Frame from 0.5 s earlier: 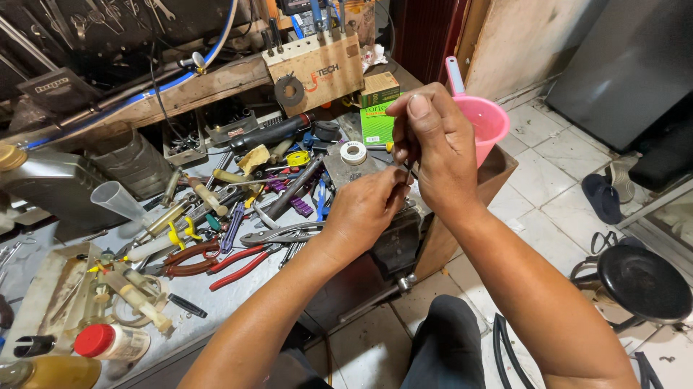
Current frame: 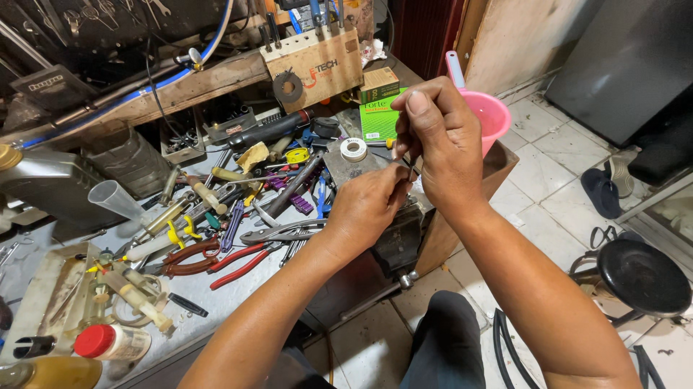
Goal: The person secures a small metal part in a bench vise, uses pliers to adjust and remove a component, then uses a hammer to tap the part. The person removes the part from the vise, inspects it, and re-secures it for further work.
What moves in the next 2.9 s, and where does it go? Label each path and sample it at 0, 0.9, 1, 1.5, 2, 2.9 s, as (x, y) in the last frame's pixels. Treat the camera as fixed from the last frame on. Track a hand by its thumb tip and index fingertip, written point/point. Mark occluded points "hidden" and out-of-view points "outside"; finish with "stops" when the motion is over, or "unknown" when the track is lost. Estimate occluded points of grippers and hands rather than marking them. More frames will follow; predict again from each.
thin-shafted screwdriver: (413, 163) (411, 166) (410, 168) hidden hidden (412, 149)
left hand: (407, 186)/(405, 179) (397, 182)/(404, 175) (378, 149)/(386, 145) (450, 69)/(469, 90) (427, 80)/(438, 91) (414, 179)/(405, 174)
right hand: (416, 94)/(400, 102) (417, 91)/(400, 103) (425, 88)/(405, 106) (436, 85)/(416, 98) (438, 101)/(428, 113) (412, 124)/(408, 110)

